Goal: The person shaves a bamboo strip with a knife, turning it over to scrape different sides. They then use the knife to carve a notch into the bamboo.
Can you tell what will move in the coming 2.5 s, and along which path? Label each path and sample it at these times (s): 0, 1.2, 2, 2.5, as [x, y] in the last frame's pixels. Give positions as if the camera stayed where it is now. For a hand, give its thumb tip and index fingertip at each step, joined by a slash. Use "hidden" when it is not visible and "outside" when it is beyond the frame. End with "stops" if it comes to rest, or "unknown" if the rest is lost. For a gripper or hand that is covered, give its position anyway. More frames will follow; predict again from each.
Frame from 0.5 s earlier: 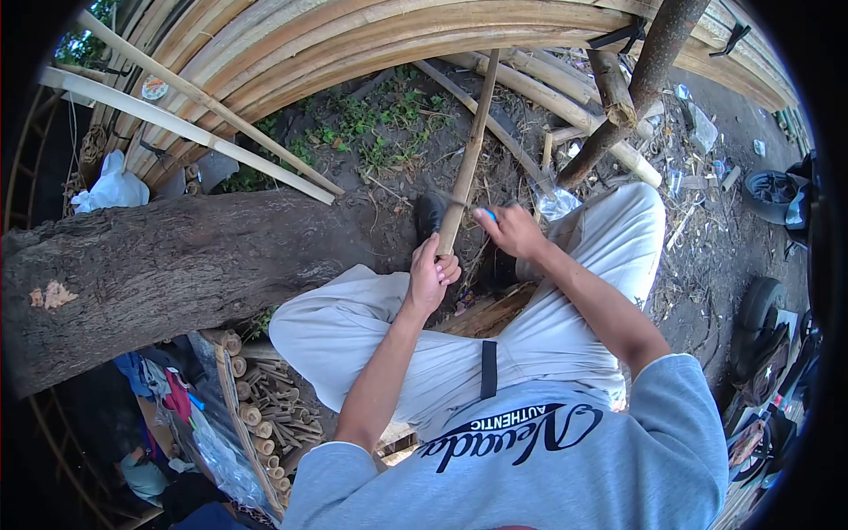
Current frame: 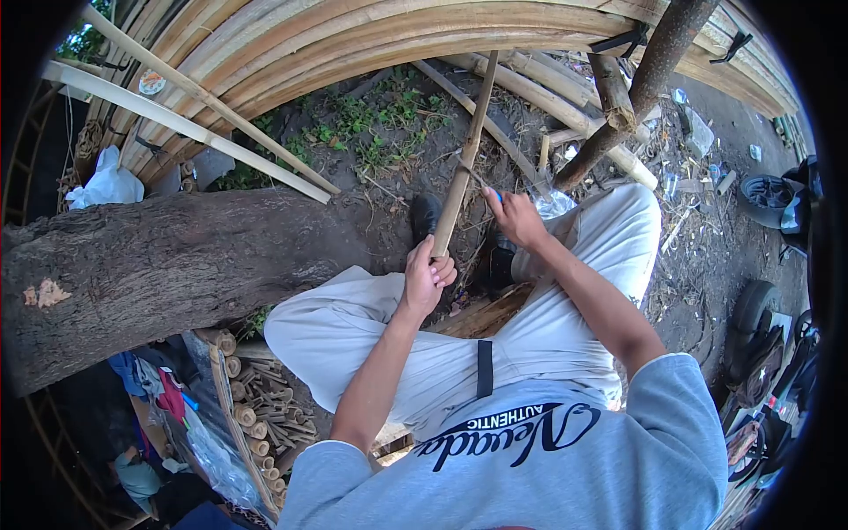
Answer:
bamboo strip: [468, 156] [488, 185] [481, 197] [479, 193]
knife with blue handle: [485, 187] [476, 219] [497, 219] [492, 212]
left hand: [429, 235]/[434, 259] [464, 221]/[495, 237] [491, 256]/[494, 261] [491, 241]/[500, 254]
right hand: [484, 194]/[498, 207] [485, 226]/[476, 262] [501, 225]/[524, 230] [500, 221]/[519, 226]

